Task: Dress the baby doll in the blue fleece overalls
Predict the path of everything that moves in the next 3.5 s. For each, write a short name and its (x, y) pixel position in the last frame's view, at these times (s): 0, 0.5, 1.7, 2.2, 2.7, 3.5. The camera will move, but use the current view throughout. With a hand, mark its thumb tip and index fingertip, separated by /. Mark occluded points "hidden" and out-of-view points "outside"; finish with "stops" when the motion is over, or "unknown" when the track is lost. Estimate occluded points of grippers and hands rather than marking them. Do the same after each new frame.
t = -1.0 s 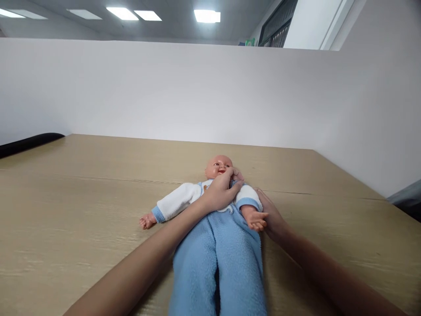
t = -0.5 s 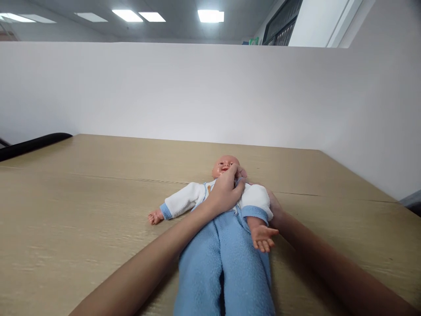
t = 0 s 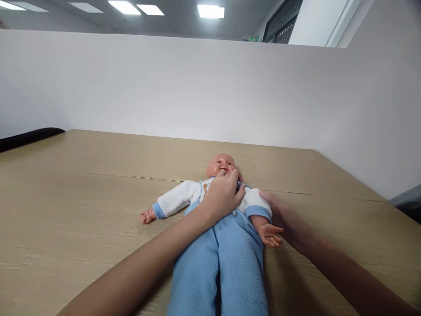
left hand: (243, 185)/(241, 183) (240, 184)/(237, 182) (196, 202)/(195, 205) (195, 201)/(193, 205) (191, 192)/(194, 194) (264, 218)/(267, 198)

